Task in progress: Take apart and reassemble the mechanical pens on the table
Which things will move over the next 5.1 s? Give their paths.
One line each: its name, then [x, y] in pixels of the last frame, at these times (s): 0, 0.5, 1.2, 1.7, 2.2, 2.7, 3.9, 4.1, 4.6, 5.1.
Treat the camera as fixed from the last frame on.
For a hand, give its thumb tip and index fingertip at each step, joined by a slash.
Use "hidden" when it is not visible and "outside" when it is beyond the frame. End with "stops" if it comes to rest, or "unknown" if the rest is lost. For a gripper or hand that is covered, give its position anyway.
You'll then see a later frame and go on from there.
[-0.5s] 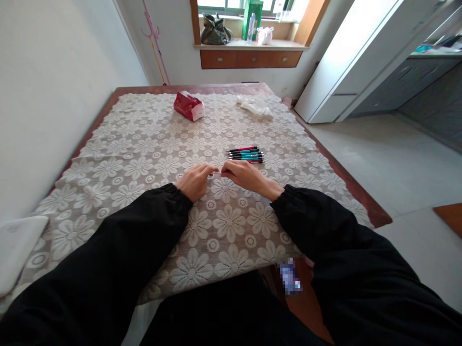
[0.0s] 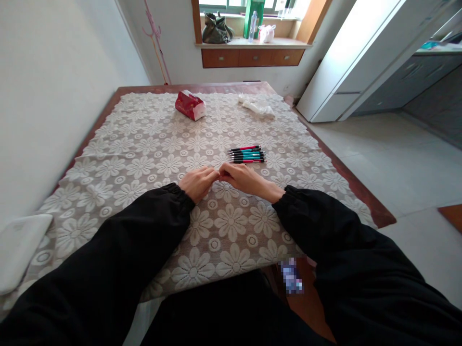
red mechanical pen with black grip: [219, 174] [221, 174] [219, 175] [219, 177] [218, 177] [219, 179] [223, 183] [223, 184] [227, 168] [226, 168]
right hand: [219, 177]/[222, 179] [219, 175]/[223, 173] [219, 178]/[221, 171] [218, 180]/[217, 170] [216, 178]/[219, 172] [218, 178]/[215, 170] [219, 177]/[211, 171] [220, 177]/[210, 170] [229, 164]/[221, 162] [227, 169]/[225, 170]

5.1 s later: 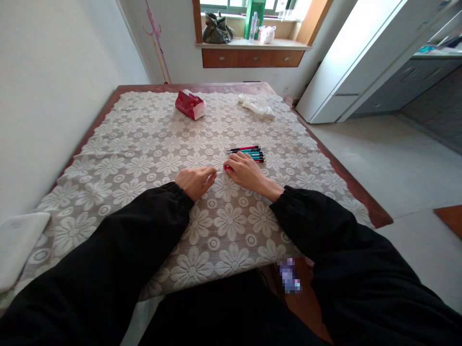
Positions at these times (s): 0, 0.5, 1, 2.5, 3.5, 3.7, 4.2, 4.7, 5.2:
red mechanical pen with black grip: [226, 167] [219, 168] stops
right hand: [226, 168]/[225, 169] [222, 172]/[220, 174] [222, 174]/[218, 174] [223, 171]/[219, 172] [221, 172]/[221, 175] stops

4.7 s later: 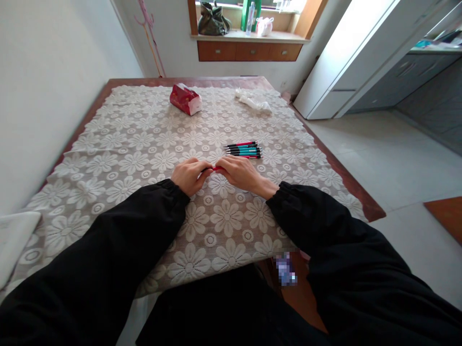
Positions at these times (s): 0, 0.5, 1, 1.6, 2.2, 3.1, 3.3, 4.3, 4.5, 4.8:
left hand: [212, 170]/[212, 170] [211, 170]/[211, 169] [210, 168]/[210, 166] [211, 169]/[211, 168] [210, 168]/[209, 168] [206, 163]/[207, 164] [204, 160]/[203, 166] [208, 168]/[207, 170] stops

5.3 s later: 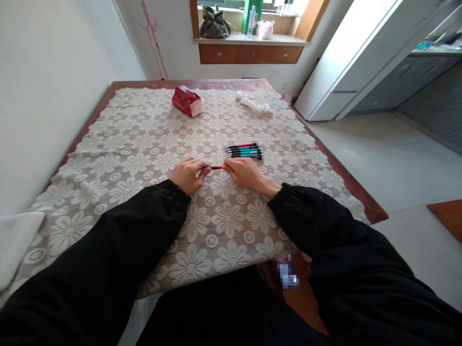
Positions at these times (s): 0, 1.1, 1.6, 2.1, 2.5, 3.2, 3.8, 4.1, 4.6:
red mechanical pen with black grip: [219, 167] [244, 162] hidden hidden hidden hidden hidden hidden hidden
bunch of mechanical pens: [245, 152] [245, 152] [240, 153] [236, 148] [223, 147] [219, 160] [221, 164] stops
left hand: [210, 169]/[210, 170] [210, 171]/[211, 169] [210, 172]/[211, 170] [210, 171]/[211, 170] [209, 171]/[209, 163] [211, 170]/[214, 157] [210, 172]/[215, 162] [213, 175]/[217, 159] [214, 176]/[215, 157]
right hand: [223, 167]/[226, 171] [246, 162]/[248, 163] [244, 161]/[232, 145] [239, 155]/[233, 151] [214, 151]/[219, 145] [226, 165]/[215, 157] [226, 171]/[212, 155] [222, 174]/[212, 152] [219, 174]/[212, 151]

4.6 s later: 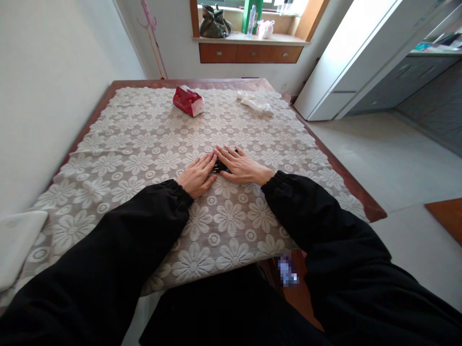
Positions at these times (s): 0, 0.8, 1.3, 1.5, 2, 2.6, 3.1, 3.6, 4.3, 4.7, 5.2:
bunch of mechanical pens: [223, 165] [223, 165] [222, 165] [223, 165] [225, 162] [249, 133] [247, 146] [254, 124] [245, 141] stops
mechanical pen with black grip: hidden hidden hidden hidden hidden hidden hidden hidden hidden [225, 157] [215, 167]
left hand: [216, 176]/[216, 156] [210, 175]/[219, 161] [204, 173]/[206, 153] [203, 171]/[206, 153] [203, 170]/[207, 155] [204, 170]/[209, 158] [204, 171]/[209, 158] [205, 171]/[209, 159] [204, 171]/[209, 159] [212, 169]/[211, 154] [214, 172]/[214, 168]
right hand: [221, 174]/[214, 151] [214, 180]/[212, 149] [211, 182]/[206, 155] [214, 180]/[211, 152] [230, 168]/[216, 155] [240, 133]/[240, 123] [237, 139]/[242, 137] [241, 128]/[247, 131] [247, 148]/[246, 147] [231, 155]/[228, 156] [219, 169]/[220, 172]

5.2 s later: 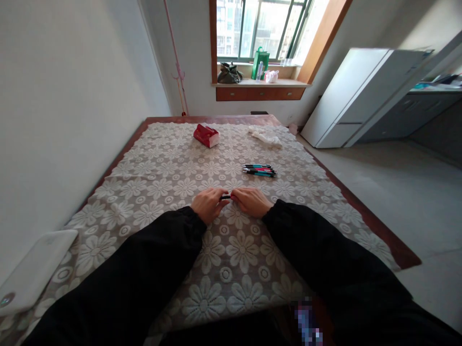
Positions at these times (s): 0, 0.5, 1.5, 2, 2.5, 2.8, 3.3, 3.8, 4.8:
bunch of mechanical pens: [259, 170] [259, 170] [251, 171] [219, 189] [183, 175] [185, 180] [185, 181] [179, 184] [179, 184]
left hand: [227, 201]/[227, 197] [225, 198]/[225, 188] [225, 196]/[226, 189] [234, 194]/[229, 184] [189, 181]/[189, 170] [192, 185]/[187, 167] [198, 184]/[194, 170] [216, 177]/[228, 164] [226, 200]/[222, 206]
right hand: [232, 198]/[233, 201] [237, 192]/[237, 193] [245, 176]/[244, 171] [217, 204]/[211, 191] [239, 175]/[235, 169] [237, 176]/[233, 170] [236, 178]/[232, 173] [226, 197]/[222, 197] [231, 205]/[230, 203]

